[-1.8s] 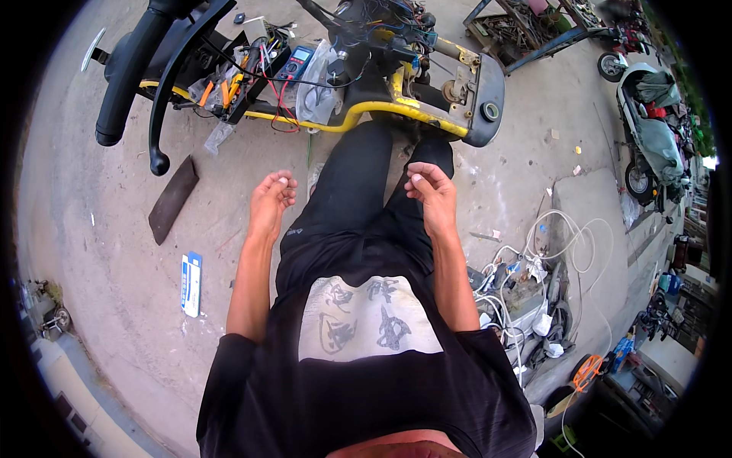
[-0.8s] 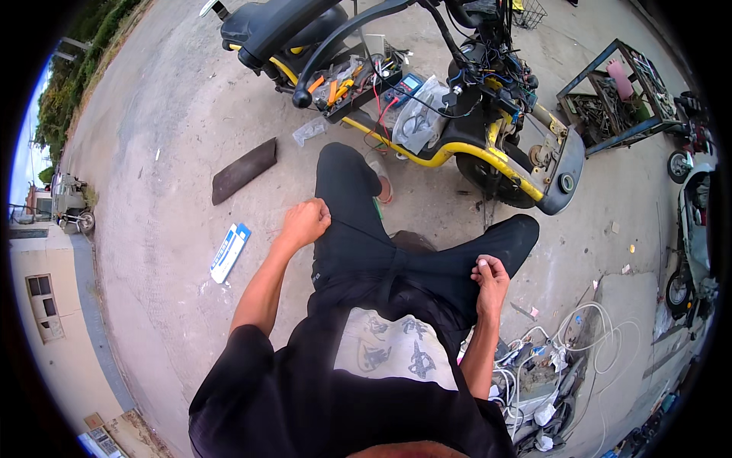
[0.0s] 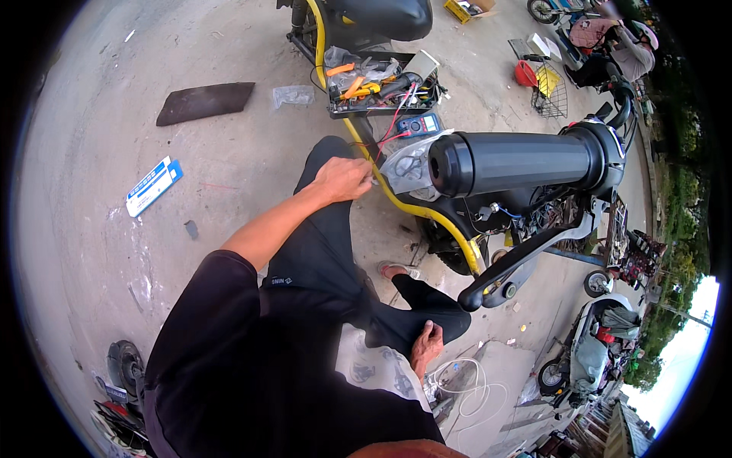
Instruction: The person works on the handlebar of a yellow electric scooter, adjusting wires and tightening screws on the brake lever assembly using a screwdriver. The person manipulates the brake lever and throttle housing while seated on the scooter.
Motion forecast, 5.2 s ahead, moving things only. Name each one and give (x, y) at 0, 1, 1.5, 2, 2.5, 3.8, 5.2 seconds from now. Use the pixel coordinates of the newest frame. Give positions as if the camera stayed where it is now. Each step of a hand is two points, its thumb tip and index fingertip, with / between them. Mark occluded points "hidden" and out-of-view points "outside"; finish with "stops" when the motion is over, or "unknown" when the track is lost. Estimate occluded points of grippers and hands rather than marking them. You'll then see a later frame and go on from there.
left hand: (368, 178)/(364, 173) (356, 172)/(352, 168) (364, 176)/(359, 172) (360, 175)/(356, 171) (359, 172)/(356, 168) (360, 100)/(351, 68) (359, 108)/(363, 104)
right hand: (431, 322)/(430, 325) (440, 309)/(435, 316) (442, 311)/(437, 318) (440, 309)/(433, 320) stops

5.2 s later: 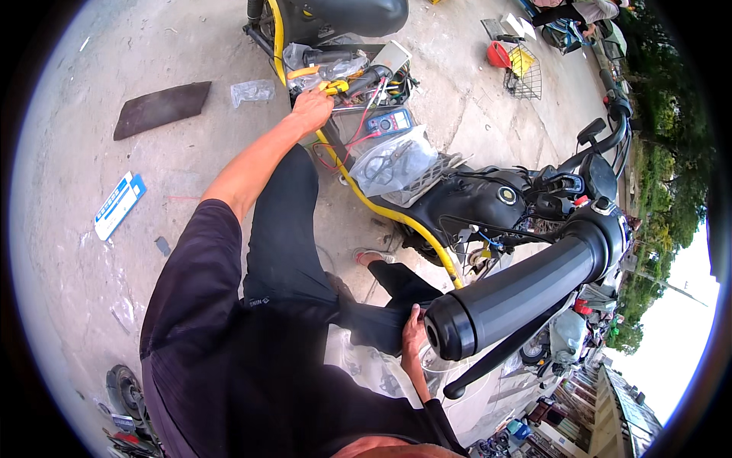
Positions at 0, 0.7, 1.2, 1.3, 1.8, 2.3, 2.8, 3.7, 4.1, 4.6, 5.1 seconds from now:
black-handled screwdriver: hidden hidden (398, 281) (413, 294) (418, 307) (420, 308) stops
blue multimeter with leads: (389, 123) (389, 123) (389, 123) (389, 123) (389, 123) (389, 123) (389, 123) (407, 118) (395, 118) (380, 118) (368, 75)
left hand: (323, 106)/(327, 100) (349, 179)/(339, 176) (364, 278)/(362, 267) (356, 254)/(351, 244) (331, 190)/(318, 189) (329, 190)/(317, 188) (358, 170)/(350, 147) (362, 127)/(370, 113) (358, 130)/(369, 111) (348, 116)/(357, 100) (335, 66)/(327, 58)
right hand: (415, 306)/(413, 313) (399, 283)/(391, 279) (394, 281)/(385, 276) (408, 295)/(400, 293) (415, 302)/(414, 306) (417, 304)/(416, 307) (419, 304)/(421, 307) stops

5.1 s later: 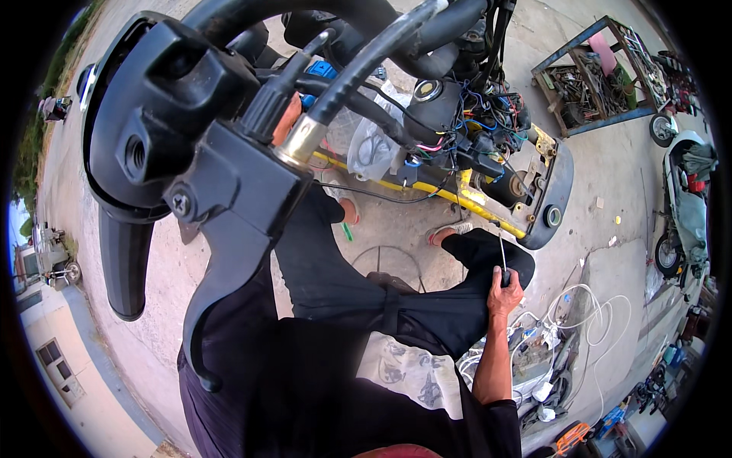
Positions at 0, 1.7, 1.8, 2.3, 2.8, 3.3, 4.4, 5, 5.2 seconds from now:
black-handled screwdriver: (504, 269) (508, 270) (509, 271) (510, 270) (510, 264) (501, 260) (445, 348) (468, 332) (463, 343)
blue multimeter with leads: (316, 80) hidden hidden hidden hidden (313, 95) stops
small screw: hidden hidden hidden hidden hidden (387, 254) (363, 341) (371, 354) (375, 375)
left hand: (295, 92)/(287, 90) (379, 156)/(382, 138) (376, 153)/(379, 136) (369, 144)/(373, 138) (367, 145)/(366, 147) (386, 247)/(390, 249) (336, 339)/(353, 330) (326, 350)/(362, 343) (326, 375)/(368, 361)
right hand: (498, 267)/(504, 270) (501, 269)/(507, 274) (501, 269)/(507, 274) (503, 269)/(508, 276) (503, 265)/(508, 274) (495, 263)/(503, 265) (438, 363)/(457, 339) (459, 355)/(485, 325) (458, 365)/(479, 334)

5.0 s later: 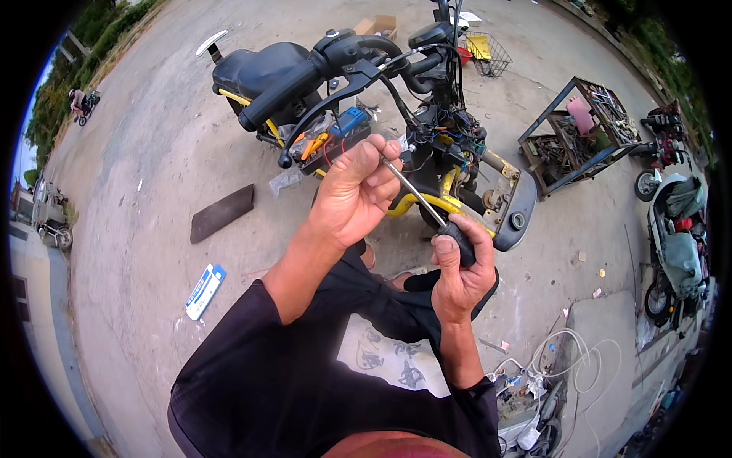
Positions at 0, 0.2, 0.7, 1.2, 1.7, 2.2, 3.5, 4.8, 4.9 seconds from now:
black-handled screwdriver: (439, 221) (436, 223) (424, 190) (430, 143) (419, 125) (418, 121) (399, 120) (408, 102) (409, 97)
black scooter handlebar with switch housing: (339, 53) (339, 53) (339, 53) (335, 53) (338, 62) (339, 64) (349, 75) (339, 68) (341, 66)
small screw: (381, 156) (382, 164) (379, 115) hidden hidden hidden hidden hidden hidden
left hand: (361, 148)/(378, 144) (360, 153)/(380, 150) (376, 136)/(407, 126) (304, 22)/(307, 38) (335, 32)/(348, 55) (340, 41)/(348, 58) (346, 46)/(356, 60) (344, 45)/(348, 62) (344, 44)/(348, 60)
right hand: (435, 240)/(451, 220) (435, 240)/(447, 222) (450, 215)/(433, 193) (453, 156)/(440, 143) (437, 133)/(427, 126) (434, 127)/(426, 122) (400, 141)/(411, 114) (414, 116)/(432, 100) (411, 114)/(432, 96)

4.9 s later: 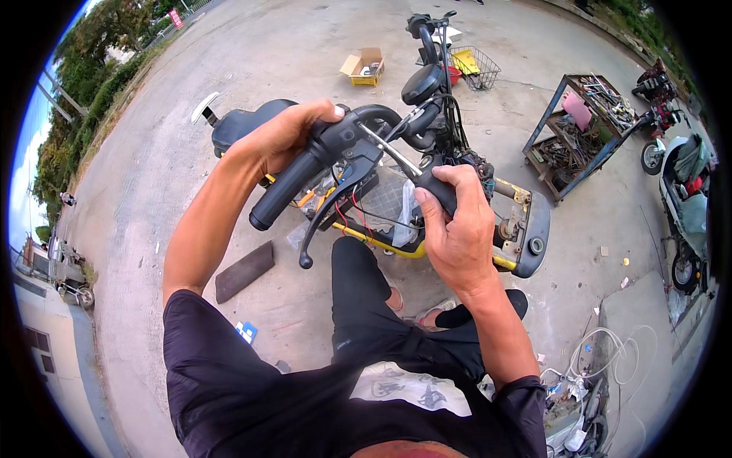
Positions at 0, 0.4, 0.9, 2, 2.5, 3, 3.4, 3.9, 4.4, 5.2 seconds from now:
black-handled screwdriver: (416, 172) (412, 172) (411, 173) (406, 172) (412, 178) (424, 186) (437, 192) (436, 191) (423, 181) (401, 174)
black scooter handlebar with switch housing: (340, 136) (334, 130) (336, 129) (335, 130) (344, 138) (358, 147) (358, 147) (364, 145) (352, 144) (330, 137)
left hand: (338, 115)/(345, 129) (332, 111)/(340, 129) (337, 100)/(347, 119) (338, 107)/(351, 120) (346, 110)/(360, 126) (359, 116)/(373, 137) (363, 111)/(374, 140) (357, 116)/(376, 134) (349, 114)/(363, 131) (340, 109)/(358, 124)
right hand: (421, 189)/(438, 166) (419, 186)/(435, 165) (415, 191)/(432, 175) (411, 184)/(416, 165) (427, 180)/(414, 179) (444, 192)/(429, 186) (449, 198)/(441, 193) (449, 195)/(445, 182) (429, 193)/(426, 183) (401, 193)/(407, 166)

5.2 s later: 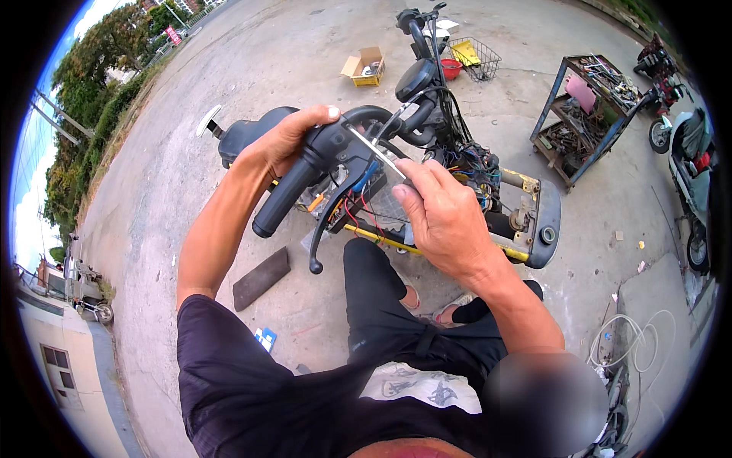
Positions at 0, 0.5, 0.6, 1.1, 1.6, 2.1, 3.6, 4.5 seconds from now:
black-handled screwdriver: (399, 173) (394, 170) (401, 172) (398, 167) (433, 195) (433, 215) (450, 262) (467, 281)
small black tape roll: hidden hidden hidden hidden hidden hidden (394, 240) (419, 300)
left hand: (335, 112)/(356, 126) (335, 115)/(355, 127) (335, 113)/(355, 127) (331, 99)/(355, 122) (325, 104)/(348, 129) (319, 107)/(341, 128) (380, 243)/(387, 237) (413, 290)/(413, 281)
right hand: (400, 192)/(405, 164) (398, 185)/(405, 179) (398, 181)/(402, 182) (397, 179)/(392, 185) (428, 202)/(424, 197) (423, 222)/(420, 214) (455, 274)/(454, 258) (471, 290)/(470, 278)

